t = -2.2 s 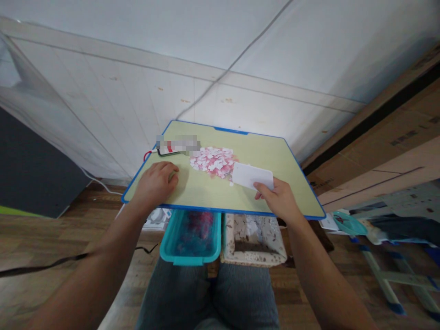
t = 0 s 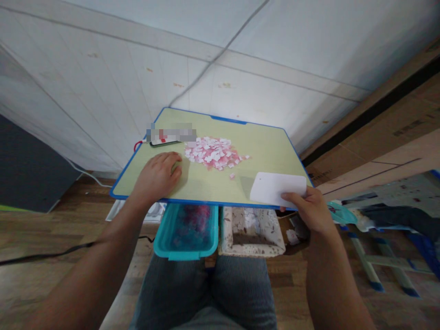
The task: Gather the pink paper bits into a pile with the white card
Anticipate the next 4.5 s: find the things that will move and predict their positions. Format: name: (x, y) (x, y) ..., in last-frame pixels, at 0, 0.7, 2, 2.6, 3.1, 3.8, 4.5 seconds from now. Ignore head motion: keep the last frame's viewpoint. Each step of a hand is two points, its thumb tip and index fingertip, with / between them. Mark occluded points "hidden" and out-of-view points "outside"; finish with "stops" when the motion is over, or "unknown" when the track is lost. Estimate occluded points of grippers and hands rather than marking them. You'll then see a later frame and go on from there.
white card: (278, 189) (258, 174) (253, 175) (262, 185) (258, 190) (243, 199) (251, 181)
right hand: (281, 196)/(283, 200) (262, 181)/(261, 184) (257, 184)/(257, 193) (260, 193)/(263, 191) (255, 198)/(260, 196) (239, 207)/(243, 202) (250, 190)/(253, 191)

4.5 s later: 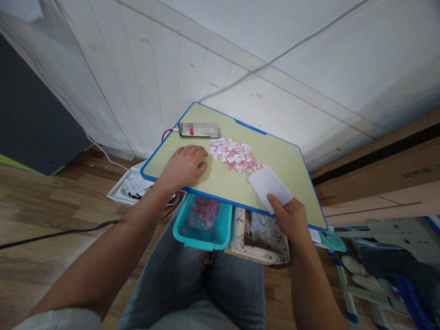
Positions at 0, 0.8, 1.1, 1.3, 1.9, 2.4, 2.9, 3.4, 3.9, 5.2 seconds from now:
white card: (270, 189) (252, 182) (248, 178) (240, 182) (234, 185) (236, 196) (265, 200) (265, 197) (279, 169) (248, 171)
right hand: (269, 197)/(269, 198) (255, 190)/(254, 192) (251, 186)/(252, 192) (246, 191)/(247, 196) (241, 194)/(240, 196) (243, 206)/(235, 199) (269, 208)/(264, 201) (269, 207)/(265, 197) (278, 175)/(275, 173) (253, 177)/(250, 176)

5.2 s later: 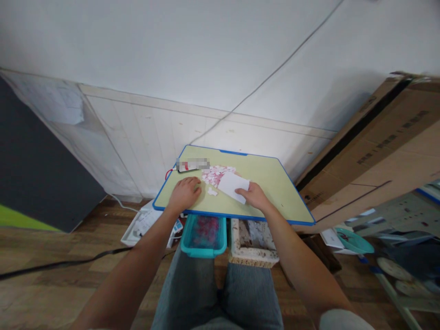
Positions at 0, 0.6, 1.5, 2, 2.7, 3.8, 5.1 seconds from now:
white card: (234, 187) (231, 192) (233, 194) (231, 194) (239, 194) (239, 196) (277, 211)
right hand: (238, 191)/(236, 191) (236, 195)/(236, 196) (238, 198)/(237, 197) (235, 200)/(236, 201) (243, 198)/(242, 197) (244, 197)/(243, 198) (280, 215)/(278, 211)

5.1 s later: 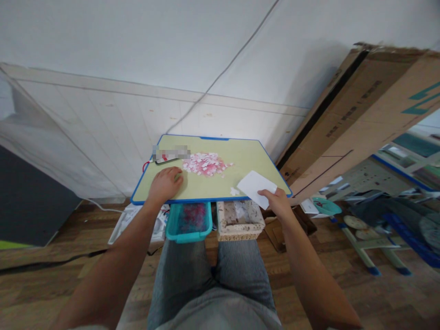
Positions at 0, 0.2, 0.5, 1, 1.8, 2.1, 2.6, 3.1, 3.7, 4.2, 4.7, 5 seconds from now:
white card: (257, 189) (252, 191) (254, 194) (258, 196) (257, 197) (255, 195) (255, 177) (253, 173) (255, 175) (254, 174) (247, 161) (210, 146)
left hand: (181, 177)/(182, 173) (181, 178)/(182, 173) (181, 178)/(182, 173) (181, 178)/(183, 173) (181, 177)/(182, 173) (181, 177)/(182, 173) (181, 178)/(182, 173) (180, 178)/(182, 173) (182, 177)/(183, 172) (181, 178)/(183, 172) (183, 170)/(182, 172) (175, 133)/(175, 138)
right hand: (260, 192)/(259, 189) (255, 194)/(254, 193) (258, 196)/(258, 198) (262, 200)/(261, 197) (262, 200)/(260, 196) (261, 196)/(258, 193) (260, 181)/(258, 176) (256, 177)/(256, 172) (256, 179)/(257, 175) (255, 176)/(256, 175) (247, 164)/(247, 165) (215, 149)/(216, 147)

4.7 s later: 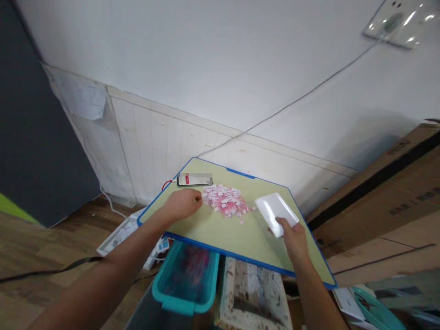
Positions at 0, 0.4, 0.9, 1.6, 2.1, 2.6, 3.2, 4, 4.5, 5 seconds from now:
white card: (276, 214) (238, 183) (235, 189) (226, 199) (222, 203) (222, 202) (222, 205) (222, 216) (222, 224) (247, 202)
left hand: (202, 200)/(200, 202) (207, 160)/(206, 165) (204, 162)/(202, 164) (193, 165)/(187, 171) (195, 166)/(190, 170) (196, 166)/(190, 170) (198, 164)/(194, 168) (199, 210)/(197, 213) (199, 214)/(198, 215) (202, 213)/(198, 216)
right hand: (277, 217)/(275, 218) (243, 188)/(245, 186) (237, 195)/(237, 193) (228, 203)/(227, 202) (224, 207)/(227, 209) (223, 208)/(227, 209) (222, 210)/(225, 210) (225, 217)/(227, 218) (228, 227)/(227, 225) (248, 205)/(250, 202)

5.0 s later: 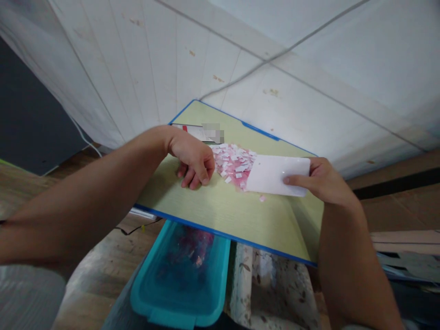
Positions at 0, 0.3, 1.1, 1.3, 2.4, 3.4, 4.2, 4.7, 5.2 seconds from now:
white card: (278, 175) (266, 181) (270, 174) (274, 174) (263, 176) (259, 177) (261, 176) (258, 173) (262, 170)
right hand: (282, 181)/(281, 175) (273, 185)/(270, 179) (274, 180)/(273, 173) (279, 176)/(280, 172) (268, 181)/(267, 176) (263, 181)/(263, 177) (265, 180)/(265, 174) (263, 179)/(263, 173) (264, 176)/(266, 171)

